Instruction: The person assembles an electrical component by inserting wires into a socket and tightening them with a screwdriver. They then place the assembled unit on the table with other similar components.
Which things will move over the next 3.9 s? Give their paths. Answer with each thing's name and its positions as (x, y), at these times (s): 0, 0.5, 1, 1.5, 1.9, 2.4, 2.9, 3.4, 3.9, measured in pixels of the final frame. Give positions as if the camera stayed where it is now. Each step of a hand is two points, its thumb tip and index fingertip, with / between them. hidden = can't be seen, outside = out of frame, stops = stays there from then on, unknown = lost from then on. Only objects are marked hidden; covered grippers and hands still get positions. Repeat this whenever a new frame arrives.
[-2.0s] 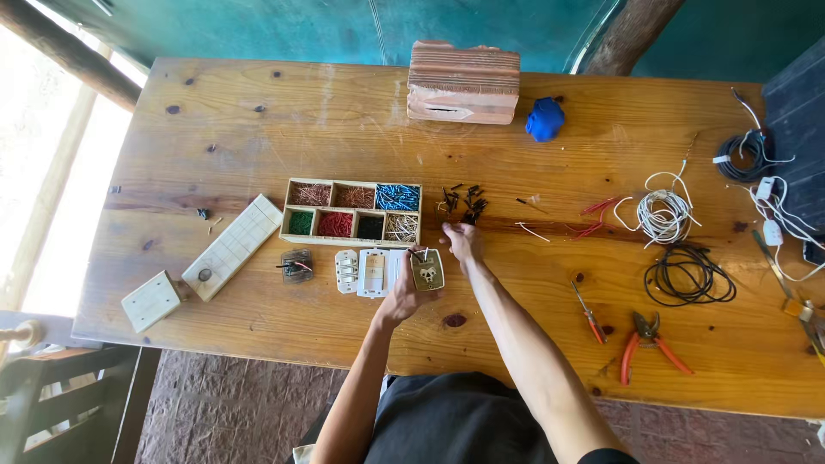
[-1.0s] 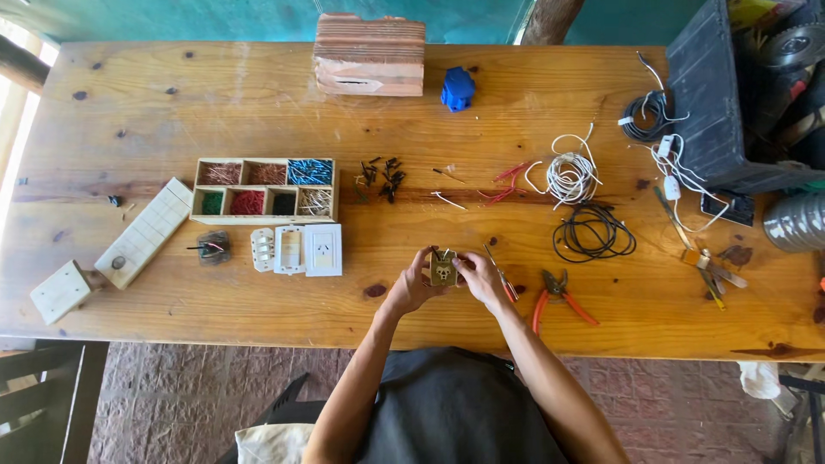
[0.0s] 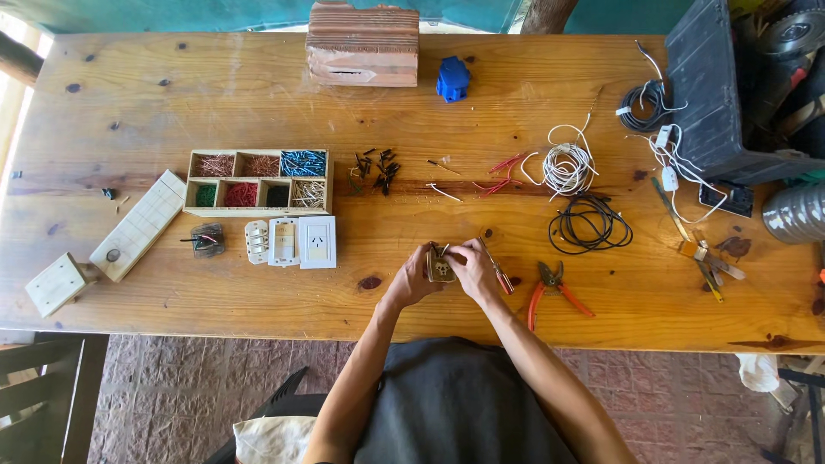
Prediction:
short white wire: (446, 249) (443, 250) (462, 235) (459, 242) (458, 261) (456, 267) (459, 258) hidden hidden
left hand: (445, 287)/(435, 243) (447, 289)/(436, 244) (445, 287)/(435, 240) (426, 289)/(426, 249) (413, 262)/(415, 263) (454, 261)/(446, 278) (451, 254)/(452, 261) (447, 248)/(445, 250) (429, 236)/(422, 228)
right hand: (446, 258)/(449, 254) (441, 257)/(445, 252) (459, 242)/(455, 250) (460, 248)/(458, 255) (464, 268)/(463, 268) (463, 274)/(464, 272) (465, 260)/(461, 259) (466, 251)/(458, 257) (459, 235)/(456, 240)

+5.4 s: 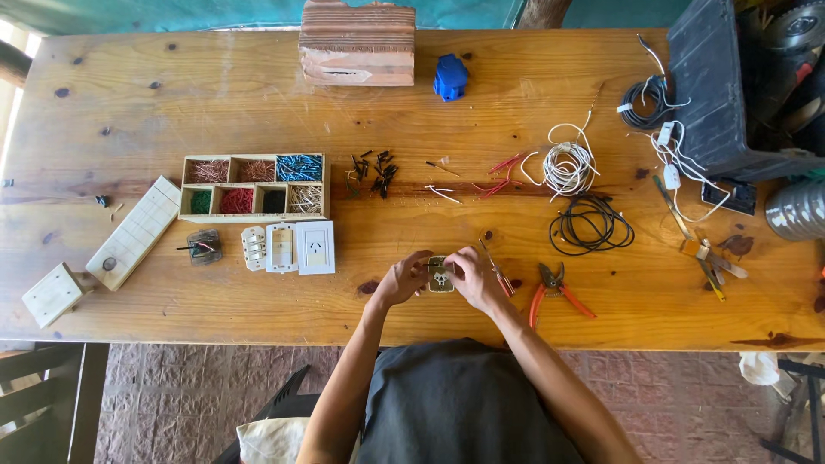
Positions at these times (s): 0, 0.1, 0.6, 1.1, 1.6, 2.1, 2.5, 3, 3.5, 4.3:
short black wire: (433, 266) (433, 266) (439, 260) (443, 255) (446, 252) (444, 255) (440, 254) (441, 255) (436, 250) (396, 202)
left hand: (429, 277)/(433, 254) (429, 277)/(434, 255) (440, 272)/(438, 249) (441, 270)/(437, 251) (438, 272)/(436, 252) (440, 259)/(437, 255) (434, 251)/(430, 256) (440, 258)/(438, 253) (430, 245)/(431, 256) (383, 248)/(394, 261)
right hand: (447, 275)/(447, 263) (446, 275)/(446, 263) (447, 268)/(447, 259) (444, 257)/(445, 254) (448, 262)/(451, 259) (446, 260)/(446, 259) (447, 261)/(446, 262) (450, 254)/(447, 260) (443, 248)/(442, 247) (397, 204)/(398, 200)

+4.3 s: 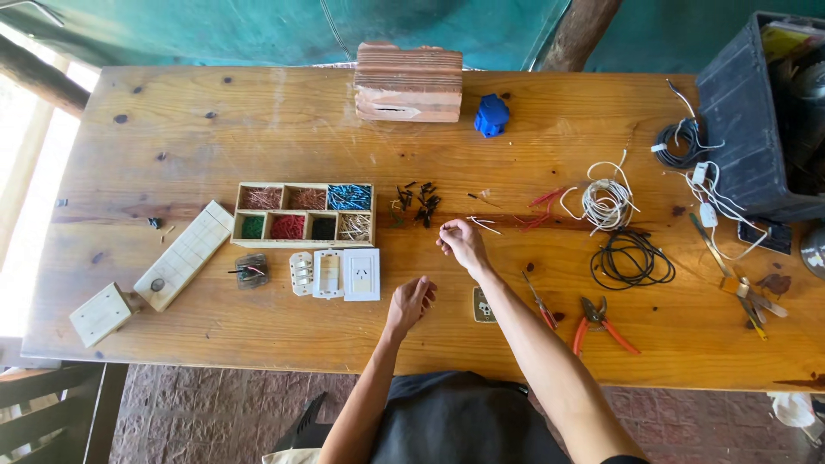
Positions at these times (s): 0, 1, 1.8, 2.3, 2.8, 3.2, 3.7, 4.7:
beige electrical socket: (483, 304) (486, 305) (443, 293) (333, 296) (280, 280) (278, 277) (275, 270) (265, 268)
clear and black electrical socket: (251, 271) (251, 271) (251, 271) (251, 271) (223, 273) (227, 274) (208, 275) (382, 290)
short black wire: (440, 232) (426, 219) hidden hidden hidden hidden hidden hidden
short red wire: (255, 269) (255, 269) (255, 269) (255, 269) (226, 273) (230, 273) (208, 276) (400, 294)
left hand: (426, 276)/(435, 290) (455, 285)/(456, 286) (429, 279)/(443, 273) (307, 300)/(314, 303) (250, 291)/(240, 261) (252, 284)/(250, 267) (241, 284)/(238, 266) (402, 300)/(397, 277)
right hand: (440, 233)/(440, 229) (483, 328)/(486, 275) (441, 320)/(449, 268) (332, 317)/(331, 273) (280, 302)/(277, 259) (280, 298)/(276, 257) (271, 290)/(276, 256) (401, 299)/(409, 274)

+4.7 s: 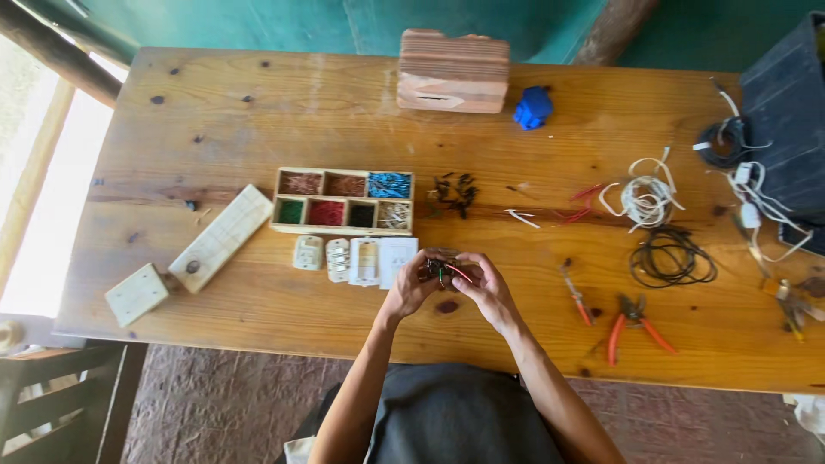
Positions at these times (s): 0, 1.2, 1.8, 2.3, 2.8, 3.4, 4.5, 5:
clear and black electrical socket: (440, 269) (540, 259) (546, 265) (542, 263) (540, 266) (539, 267) (542, 260) (548, 259)
red-handled screwdriver: (577, 296) (587, 255) (577, 262) (578, 265) (581, 258) (577, 263) (578, 259) (582, 258)
short red wire: (459, 272) (555, 263) (556, 273) (558, 273) (562, 272) (562, 271) (566, 265) (573, 268)
left hand: (453, 282)/(447, 259) (529, 273)/(517, 243) (529, 271)/(526, 251) (531, 272)/(528, 251) (534, 275)/(532, 258) (533, 272)/(530, 255) (534, 265)/(531, 247) (543, 268)/(540, 250)
right hand: (453, 281)/(458, 256) (620, 248)/(598, 256) (601, 252)/(587, 259) (597, 246)/(598, 273) (589, 257)/(590, 247) (595, 248)/(587, 256) (590, 256)/(579, 252) (584, 263)/(577, 253)

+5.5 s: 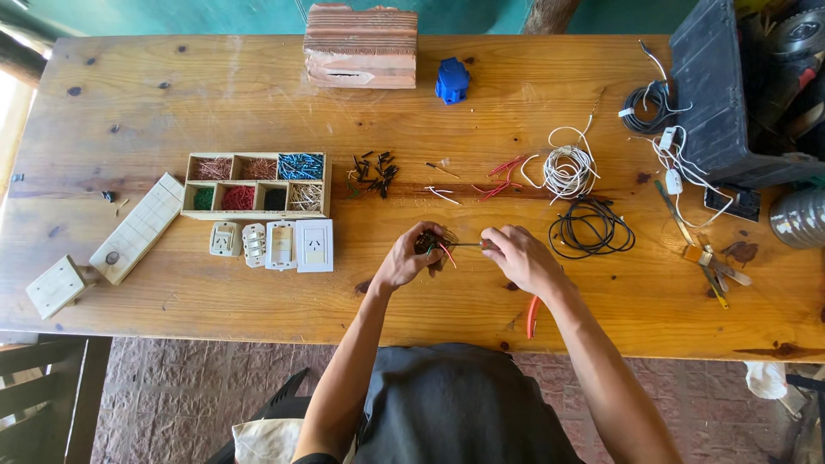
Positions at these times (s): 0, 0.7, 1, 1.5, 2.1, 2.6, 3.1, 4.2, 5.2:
red-handled screwdriver: (485, 245) (484, 244) (482, 245) (482, 244) (483, 243) (481, 243) (481, 245) (477, 283) (477, 283)
short red wire: (447, 254) (446, 254) (444, 254) (447, 255) (447, 253) (447, 254) (446, 255) (461, 257) (486, 217)
left hand: (442, 253)/(443, 236) (440, 252)/(440, 236) (438, 253)/(438, 235) (441, 255)/(441, 237) (441, 253)/(441, 236) (440, 253)/(440, 236) (439, 256)/(439, 238) (449, 269)/(444, 250) (442, 262)/(439, 241)
right hand: (489, 250)/(483, 239) (487, 248)/(481, 240) (483, 250)/(482, 240) (488, 248)/(484, 241) (489, 247)/(483, 241) (487, 247)/(483, 241) (486, 250)/(483, 242) (464, 282)/(476, 264) (489, 225)/(489, 214)

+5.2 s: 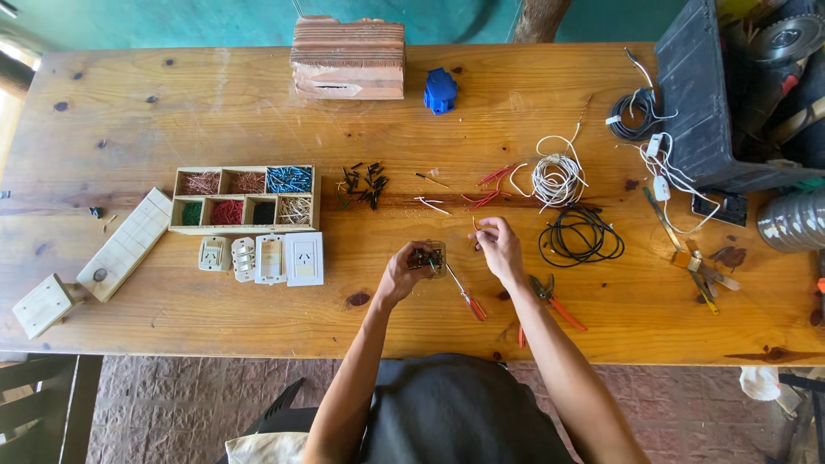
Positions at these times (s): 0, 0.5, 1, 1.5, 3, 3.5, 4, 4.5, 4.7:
clear and black electrical socket: (427, 259) (432, 252) (427, 249) (429, 268) (431, 268) (436, 264) (443, 259) stops
red-handled screwdriver: (468, 296) (468, 296) (468, 296) (471, 293) (371, 297) (378, 286) (387, 280) stops
short red wire: (476, 226) (470, 202) stops
left hand: (433, 271)/(429, 250) (440, 264)/(436, 240) (434, 261)/(428, 241) (439, 277)/(432, 258) (383, 294)/(379, 288) (393, 283)/(393, 278) (403, 277)/(403, 272) stops
right hand: (479, 234)/(478, 222) (473, 204)/(482, 200) (466, 251)/(472, 249) (474, 280)/(477, 285) (433, 280)/(430, 257) (440, 272)/(434, 256) (446, 266)/(442, 246) (448, 271)/(444, 249) (450, 272)/(446, 250)

